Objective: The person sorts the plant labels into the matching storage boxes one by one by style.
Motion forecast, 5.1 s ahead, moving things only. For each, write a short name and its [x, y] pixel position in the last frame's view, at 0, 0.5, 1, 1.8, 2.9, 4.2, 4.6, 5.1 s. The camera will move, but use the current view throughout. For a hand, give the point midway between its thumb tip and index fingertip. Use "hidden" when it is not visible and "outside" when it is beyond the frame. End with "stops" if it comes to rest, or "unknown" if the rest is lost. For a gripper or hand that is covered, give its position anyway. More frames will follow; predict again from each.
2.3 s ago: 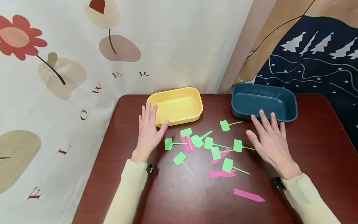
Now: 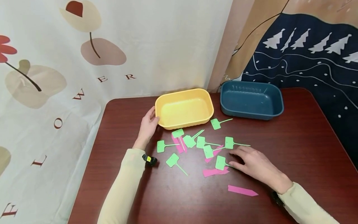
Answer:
green T-shaped plant label: [222, 164] [222, 164] [222, 162] [222, 162] [209, 133] [182, 110] [182, 113] [184, 117]
right hand: [226, 160] [225, 168] [225, 166] [226, 166] [213, 137] [187, 110] [187, 113] [189, 110]

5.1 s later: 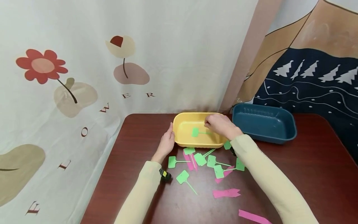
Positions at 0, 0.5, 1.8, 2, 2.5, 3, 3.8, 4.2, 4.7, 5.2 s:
green T-shaped plant label: [227, 145] [227, 145] [232, 149] [231, 148] [233, 150] [235, 150] [223, 133] [210, 129] [201, 132] [199, 133]
right hand: [201, 126] [225, 135] [232, 145] [233, 147] [235, 151] [238, 151] [226, 137] [213, 132] [205, 133] [203, 133]

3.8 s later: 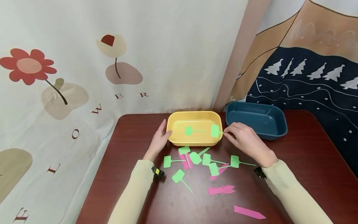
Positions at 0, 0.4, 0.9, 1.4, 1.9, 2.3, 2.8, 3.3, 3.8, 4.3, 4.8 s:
green T-shaped plant label: [217, 131] [204, 127] [195, 131] stops
left hand: [163, 125] [166, 127] [167, 129] stops
right hand: [219, 135] [207, 131] [199, 132] [198, 132] [199, 131] [204, 137] [227, 148] [240, 155] [243, 160] [248, 163] [252, 165]

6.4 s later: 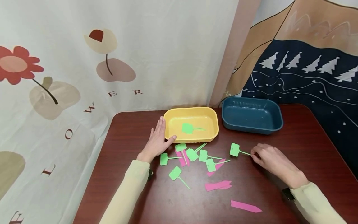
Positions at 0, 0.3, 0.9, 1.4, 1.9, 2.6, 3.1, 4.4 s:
green T-shaped plant label: [237, 151] [231, 144] [211, 128] [193, 123] [192, 125] stops
right hand: [249, 157] [243, 150] [222, 133] [205, 126] [202, 125] [197, 124] [199, 130] [221, 165]

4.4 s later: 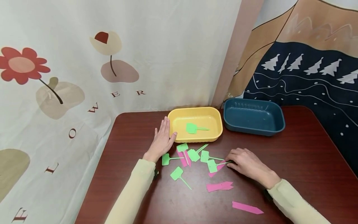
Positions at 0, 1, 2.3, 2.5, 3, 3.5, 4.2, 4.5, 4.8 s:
green T-shaped plant label: [214, 166] [214, 166] [215, 159] [215, 153] [206, 134] [195, 126] [192, 126] stops
right hand: [222, 165] [221, 165] [225, 163] [226, 157] [215, 137] [204, 128] [200, 126] stops

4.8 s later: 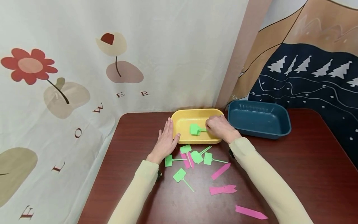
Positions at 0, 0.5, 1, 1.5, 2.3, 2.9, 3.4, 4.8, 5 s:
right hand: [204, 128] [203, 127] [210, 134] [216, 145] [214, 161] [221, 160] [215, 161] [204, 159] [205, 158]

